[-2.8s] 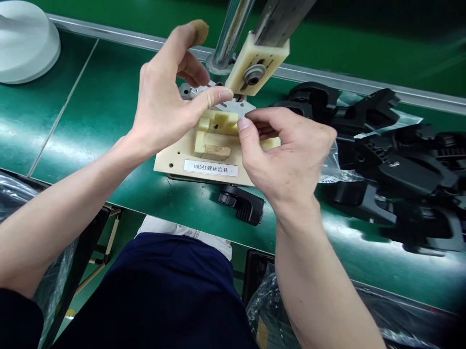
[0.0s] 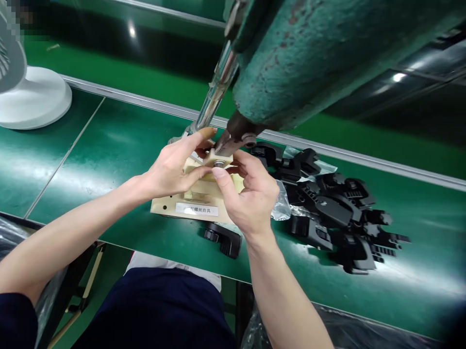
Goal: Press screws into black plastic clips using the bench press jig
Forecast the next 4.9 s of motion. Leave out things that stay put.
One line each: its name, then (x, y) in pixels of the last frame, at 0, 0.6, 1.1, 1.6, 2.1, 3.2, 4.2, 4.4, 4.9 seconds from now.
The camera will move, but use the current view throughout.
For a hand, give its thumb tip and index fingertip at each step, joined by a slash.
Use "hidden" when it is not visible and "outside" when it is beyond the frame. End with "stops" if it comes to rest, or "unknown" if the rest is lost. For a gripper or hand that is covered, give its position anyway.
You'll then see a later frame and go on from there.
left hand: (215, 168)/(223, 126) (212, 162)/(224, 141) (212, 161)/(224, 131) (209, 167)/(223, 138) (203, 170)/(226, 142) (207, 170)/(223, 158) (212, 168)/(223, 166) (209, 170)/(228, 163) (209, 171)/(221, 163)
right hand: (213, 167)/(219, 151) (222, 173)/(228, 162) (217, 171)/(223, 150) (215, 166)/(220, 152) (213, 167)/(217, 153) (217, 168)/(219, 159) (215, 166)/(214, 162) (211, 164)/(214, 163) (220, 172)/(225, 162)

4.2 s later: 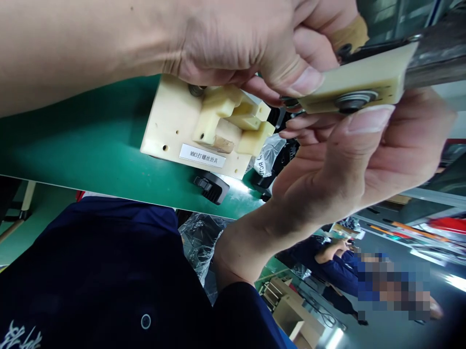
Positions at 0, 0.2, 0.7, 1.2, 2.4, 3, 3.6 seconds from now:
left hand: (299, 97)/(322, 98) (293, 100)/(333, 94) (286, 102)/(321, 88) (291, 101)/(327, 83) (299, 99)/(334, 84) (301, 100)/(333, 83) (296, 100)/(332, 81)
right hand: (364, 95)/(371, 82) (370, 87)/(358, 87) (365, 115)/(390, 91) (343, 98)/(335, 117) (337, 99)/(344, 108) (355, 97)/(310, 130) (326, 134)/(302, 157)

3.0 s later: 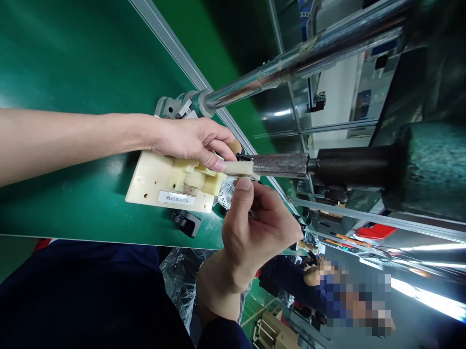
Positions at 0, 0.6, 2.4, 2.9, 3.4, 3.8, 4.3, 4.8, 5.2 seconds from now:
right hand: (243, 178)/(230, 190) (240, 191)/(233, 202) unknown

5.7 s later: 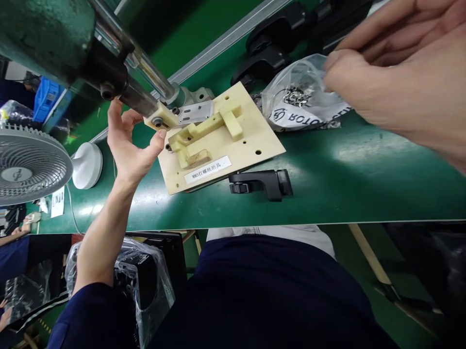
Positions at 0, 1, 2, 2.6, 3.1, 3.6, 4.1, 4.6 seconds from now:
left hand: (166, 140)/(126, 89) (163, 141)/(132, 103) (173, 142)/(140, 108) (173, 136)/(132, 105) (170, 138)/(123, 106) (171, 143)/(140, 105) (166, 148)/(133, 104) (164, 145)/(130, 108)

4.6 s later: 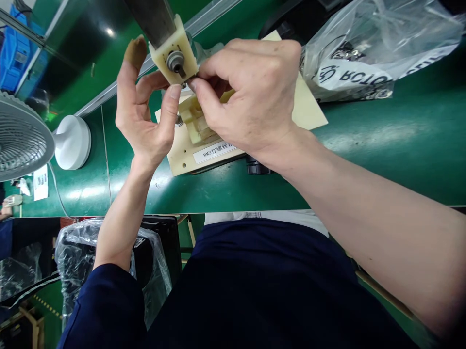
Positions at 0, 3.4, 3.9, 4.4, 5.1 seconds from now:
right hand: (195, 79)/(195, 84) (207, 79)/(200, 81) (209, 91)/(203, 96) (210, 91)/(203, 96) (216, 88)/(210, 97)

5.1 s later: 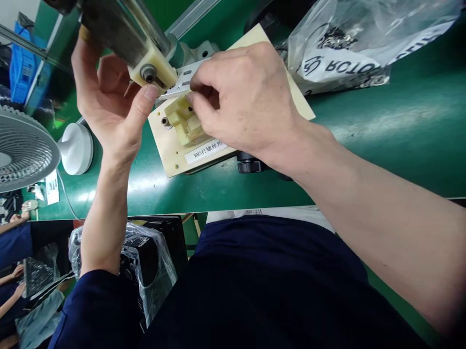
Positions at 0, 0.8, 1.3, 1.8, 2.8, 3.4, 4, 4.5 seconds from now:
left hand: (155, 102)/(86, 26) (162, 143)/(105, 47) (175, 100)/(67, 36) (175, 108)/(101, 46) (181, 94)/(119, 58) (178, 98)/(120, 61) (169, 96)/(119, 63) (166, 98)/(123, 67)
right hand: (197, 90)/(194, 99) (253, 122)/(243, 137) unknown

